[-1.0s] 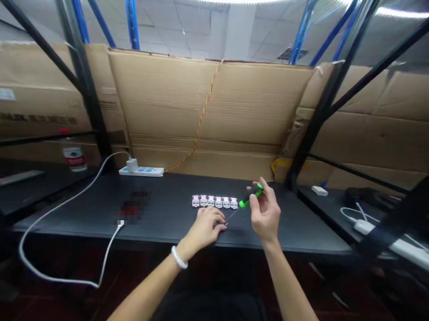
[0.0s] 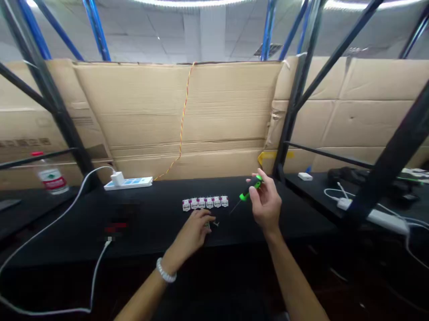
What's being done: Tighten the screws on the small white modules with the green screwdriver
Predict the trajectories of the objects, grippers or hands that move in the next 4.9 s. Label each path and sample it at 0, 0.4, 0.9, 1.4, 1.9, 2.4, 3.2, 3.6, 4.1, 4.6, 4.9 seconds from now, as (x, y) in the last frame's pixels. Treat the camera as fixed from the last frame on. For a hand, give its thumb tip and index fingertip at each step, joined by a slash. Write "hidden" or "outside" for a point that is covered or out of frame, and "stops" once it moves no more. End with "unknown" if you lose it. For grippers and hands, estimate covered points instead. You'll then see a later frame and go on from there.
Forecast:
green and black screwdriver: (247, 193) (247, 194) (246, 195) (245, 195) (244, 195) (248, 195) (249, 194) (248, 195) (248, 194) (240, 196) (235, 201)
small white and pink module: (208, 226) hidden hidden hidden hidden hidden (173, 208) stops
small white and pink module: (186, 205) (186, 205) (186, 205) (186, 205) (186, 205) (186, 205) (186, 205) (186, 205) (186, 205) (190, 218) (211, 230)
left hand: (208, 228)/(217, 221) (208, 230)/(222, 223) (201, 231)/(216, 227) (169, 223)/(180, 223) (174, 209)/(181, 212) (183, 211)/(192, 208) (196, 219)/(202, 223) (179, 211)/(180, 213) (179, 207)/(184, 203) (190, 223)/(194, 217) (213, 238)/(216, 227)
right hand: (251, 188)/(257, 171) (250, 188)/(255, 171) (248, 188)/(253, 172) (248, 188)/(252, 172) (246, 190)/(250, 173) (250, 188)/(255, 172) (252, 188)/(257, 171) (251, 188)/(256, 172) (250, 188)/(256, 171) (244, 189)/(249, 174) (236, 192)/(240, 179)

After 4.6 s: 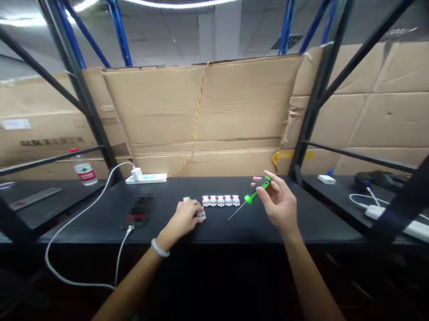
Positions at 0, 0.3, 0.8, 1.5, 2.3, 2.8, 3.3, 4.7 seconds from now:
green and black screwdriver: (253, 195) (247, 200) (244, 199) (244, 201) (242, 202) stops
small white and pink module: (201, 214) (222, 227) (226, 230) stops
left hand: (201, 219)/(206, 213) (223, 235)/(227, 224) (230, 239)/(231, 226) stops
right hand: (257, 188)/(263, 173) (248, 191)/(252, 178) (244, 194)/(247, 181) (242, 196)/(247, 182) (240, 199)/(243, 186) (239, 197)/(242, 185) (245, 194)/(243, 180) (241, 199)/(241, 180)

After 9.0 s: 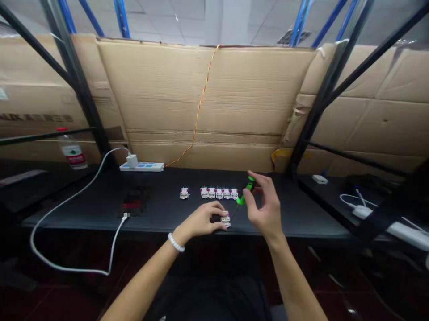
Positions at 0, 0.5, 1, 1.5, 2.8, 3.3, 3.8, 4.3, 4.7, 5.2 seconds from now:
green and black screwdriver: (243, 195) (243, 195) (244, 197) (245, 194) (252, 192) (253, 192) (253, 192) (246, 190) (233, 196) (232, 198)
small white and pink module: (225, 220) (225, 221) (225, 220) (225, 220) hidden (215, 215) (215, 214) (213, 214) (213, 219) (214, 219)
left hand: (229, 229)/(231, 219) (228, 229)/(231, 218) (228, 229)/(231, 219) (229, 229)/(231, 219) (218, 214)/(217, 219) (218, 211)/(216, 216) (224, 215)/(222, 217) (215, 218)/(221, 209) (213, 224)/(218, 216) (214, 225)/(217, 217)
right hand: (246, 189)/(247, 173) (246, 191)/(246, 173) (243, 190)/(247, 175) (251, 187)/(253, 168) (257, 185)/(259, 167) (257, 185)/(259, 167) (257, 186)/(258, 168) (249, 186)/(252, 171) (234, 192)/(239, 178) (232, 194)/(237, 179)

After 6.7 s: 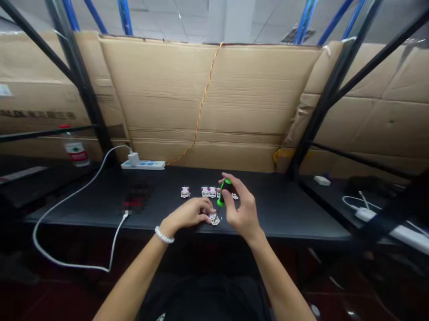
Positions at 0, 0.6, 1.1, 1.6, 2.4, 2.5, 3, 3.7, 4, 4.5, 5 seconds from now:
right hand: (225, 192)/(222, 176) (226, 190)/(229, 178) (223, 188)/(225, 174) (227, 189)/(234, 179) (226, 186)/(229, 175) (229, 186)/(227, 171) (224, 188)/(224, 174) (228, 185)/(222, 171) (224, 186)/(223, 174) (227, 186)/(222, 170) (224, 188)/(225, 173)

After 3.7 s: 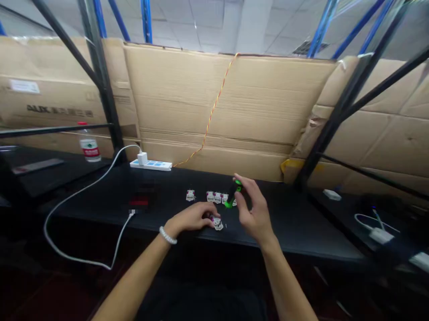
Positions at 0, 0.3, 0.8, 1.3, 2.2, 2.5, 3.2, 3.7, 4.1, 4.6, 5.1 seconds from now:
right hand: (236, 192)/(232, 178) (233, 193)/(232, 181) (235, 193)/(232, 176) (232, 194)/(234, 180) (236, 194)/(235, 178) (234, 194)/(234, 180) (231, 196)/(241, 183) (229, 195)/(235, 179) (230, 194)/(237, 178) (234, 193)/(239, 176) (237, 192)/(245, 175)

